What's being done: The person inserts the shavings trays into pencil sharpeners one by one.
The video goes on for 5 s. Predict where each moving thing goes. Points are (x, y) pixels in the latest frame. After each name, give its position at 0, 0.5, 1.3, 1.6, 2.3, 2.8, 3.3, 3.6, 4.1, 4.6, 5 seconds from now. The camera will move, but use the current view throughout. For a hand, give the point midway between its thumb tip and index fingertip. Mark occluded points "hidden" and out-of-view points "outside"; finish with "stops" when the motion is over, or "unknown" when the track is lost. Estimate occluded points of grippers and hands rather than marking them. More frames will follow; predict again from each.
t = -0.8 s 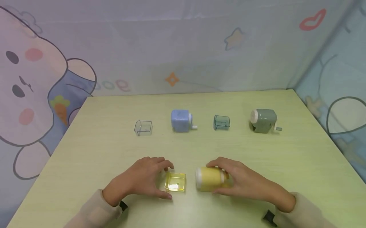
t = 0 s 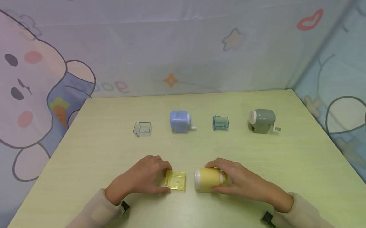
yellow transparent shavings tray: (176, 181) (179, 179) (181, 179) (181, 179) (181, 180) (182, 180) (182, 180) (183, 180) (184, 180) (184, 180) hidden
yellow pencil sharpener: (209, 179) (206, 180) (203, 180) (202, 179) (201, 178) stops
left hand: (175, 176) (179, 176) (182, 177) (182, 177) (182, 178) (186, 178) (188, 177) (190, 177) (190, 178) stops
right hand: (212, 174) (210, 175) (206, 175) (206, 175) (205, 173) stops

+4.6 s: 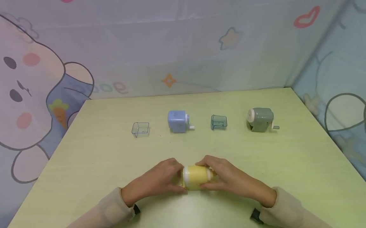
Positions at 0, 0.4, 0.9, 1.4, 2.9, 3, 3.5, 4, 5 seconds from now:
left hand: (190, 178) (191, 178) (192, 177) (193, 178) (187, 168) (187, 164) (196, 154) (205, 146) (218, 133)
right hand: (202, 173) (202, 172) (202, 173) (202, 173) (220, 170) (222, 169) (231, 163) (243, 156) (260, 143)

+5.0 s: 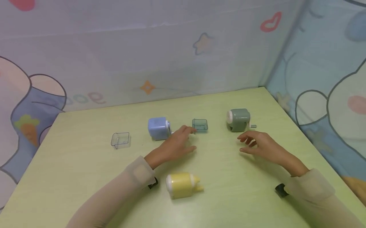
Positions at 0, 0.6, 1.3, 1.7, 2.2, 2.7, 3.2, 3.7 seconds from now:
green transparent shavings tray: (200, 125) (200, 125) (200, 125) (200, 125) (201, 127) (201, 126) (204, 126) (210, 126)
left hand: (200, 137) (203, 129) (203, 125) (202, 124) (200, 124) (200, 124) (204, 124) (208, 124)
right hand: (240, 142) (247, 135) (250, 123) (247, 115) stops

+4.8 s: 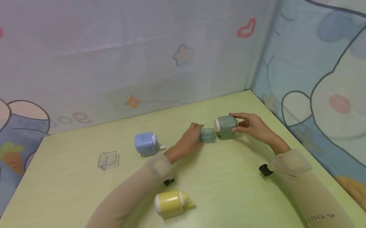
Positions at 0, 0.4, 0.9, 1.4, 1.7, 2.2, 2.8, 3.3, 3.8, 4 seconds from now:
green transparent shavings tray: (208, 134) (210, 134) (211, 134) (212, 133) (212, 133) (212, 132) (213, 132) (216, 133) hidden hidden
left hand: (206, 132) (209, 132) (211, 132) (211, 131) (211, 131) (214, 128) (216, 129) (219, 128) stops

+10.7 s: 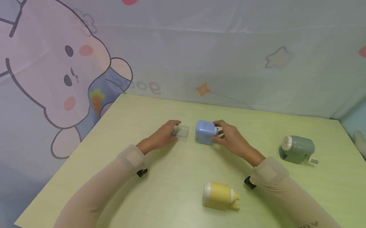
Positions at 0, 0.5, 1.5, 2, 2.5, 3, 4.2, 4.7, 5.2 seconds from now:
clear shavings tray: (181, 132) (186, 132) (192, 131) (194, 131) (194, 131) (194, 131) hidden hidden hidden
left hand: (185, 128) (190, 128) (199, 129) (201, 129) (201, 129) (202, 129) (204, 130) stops

